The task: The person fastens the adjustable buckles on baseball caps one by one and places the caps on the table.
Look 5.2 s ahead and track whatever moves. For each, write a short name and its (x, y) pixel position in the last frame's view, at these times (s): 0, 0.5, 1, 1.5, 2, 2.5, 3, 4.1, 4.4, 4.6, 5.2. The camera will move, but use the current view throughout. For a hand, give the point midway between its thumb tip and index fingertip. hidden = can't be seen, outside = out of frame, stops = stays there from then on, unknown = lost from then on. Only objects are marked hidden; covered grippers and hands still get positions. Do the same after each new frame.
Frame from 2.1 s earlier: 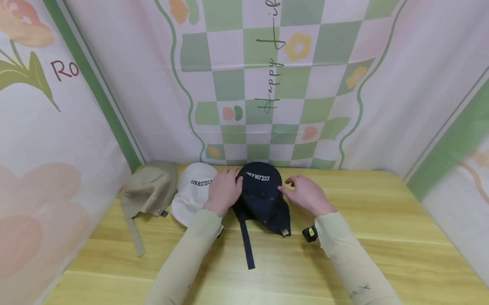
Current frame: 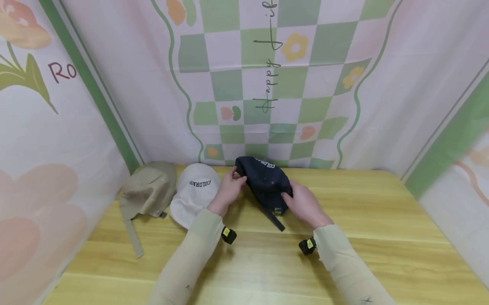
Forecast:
navy COLORADO baseball cap: (264, 180) (266, 176) (266, 173) (268, 168) (266, 160) (270, 159) (272, 158) (274, 156) stops
left hand: (250, 171) (258, 173) (259, 172) (260, 177) (254, 171) (254, 163) (253, 160) (261, 161) (261, 163) (263, 164) (269, 168)
right hand: (293, 190) (295, 184) (295, 181) (299, 170) (303, 174) (299, 180) (298, 180) (297, 176) (299, 173) (300, 174) (295, 176)

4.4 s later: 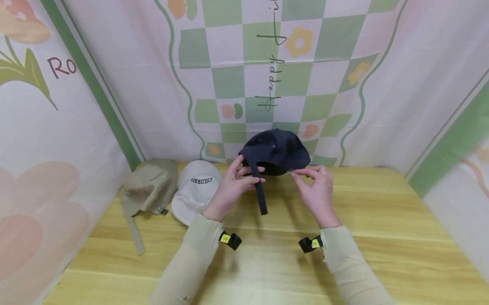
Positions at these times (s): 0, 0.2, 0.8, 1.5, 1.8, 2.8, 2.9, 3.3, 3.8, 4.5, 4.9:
navy COLORADO baseball cap: (275, 152) (276, 152) (277, 154) (271, 152) (270, 151) (267, 151) (267, 151) (265, 151) stops
left hand: (263, 162) (265, 163) (271, 167) (276, 173) (271, 163) (266, 171) (266, 173) (268, 176) (270, 178) stops
right hand: (303, 173) (303, 174) (298, 176) (300, 174) (300, 174) (300, 173) (300, 172) (298, 173) (295, 173) (293, 174) (291, 175)

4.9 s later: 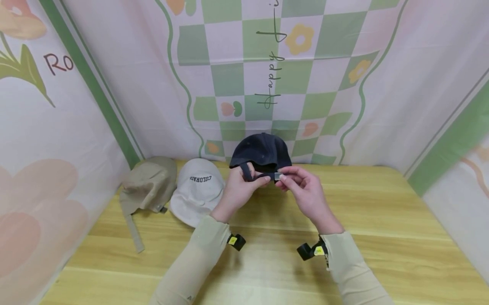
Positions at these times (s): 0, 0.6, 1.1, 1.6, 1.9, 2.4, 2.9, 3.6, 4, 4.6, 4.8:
left hand: (271, 179) (279, 174) (279, 176) (279, 176) (279, 176) (279, 176) (278, 176) (275, 169) (265, 163) (260, 162) (260, 162)
right hand: (290, 174) (289, 173) (287, 175) (289, 174) (290, 176) (289, 178) (289, 179) (296, 177) (297, 177) (301, 179) (302, 177)

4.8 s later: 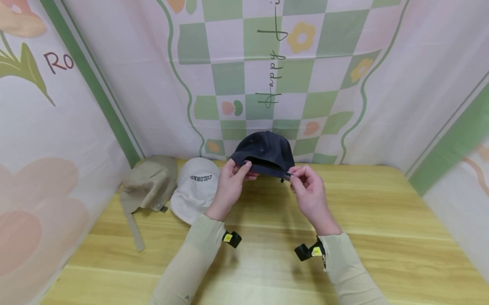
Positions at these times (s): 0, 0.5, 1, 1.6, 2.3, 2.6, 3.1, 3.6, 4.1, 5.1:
left hand: (261, 162) (262, 163) (262, 164) (265, 169) (268, 169) (260, 162) (257, 164) (260, 162) stops
right hand: (303, 177) (304, 178) (304, 177) (295, 178) (292, 180) (289, 181) (298, 176) (305, 178) stops

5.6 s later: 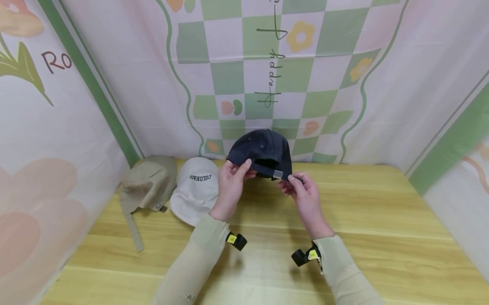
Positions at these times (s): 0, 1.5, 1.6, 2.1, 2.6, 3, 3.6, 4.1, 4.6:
left hand: (261, 160) (262, 163) (262, 163) (262, 163) (263, 163) (264, 165) (261, 162) (250, 155) (241, 155)
right hand: (299, 177) (288, 170) (289, 169) (290, 167) (291, 167) (292, 168) (292, 169) (292, 172) (290, 174)

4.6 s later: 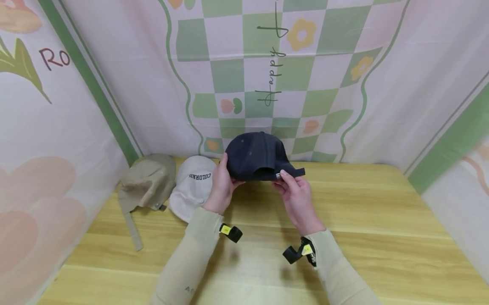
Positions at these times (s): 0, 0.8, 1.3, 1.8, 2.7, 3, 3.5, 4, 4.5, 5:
navy COLORADO baseball cap: (258, 156) (258, 159) (264, 170) (267, 171) (274, 172) (274, 170) (275, 168) (283, 169) (290, 170) (296, 172)
left hand: (241, 154) (237, 156) (242, 159) (248, 158) (254, 160) (251, 159) (252, 160) (261, 163) (268, 167) (273, 170)
right hand: (290, 173) (295, 177) (306, 176) (311, 166) (318, 165) (317, 163) (317, 161) (326, 157) (333, 156) (339, 159)

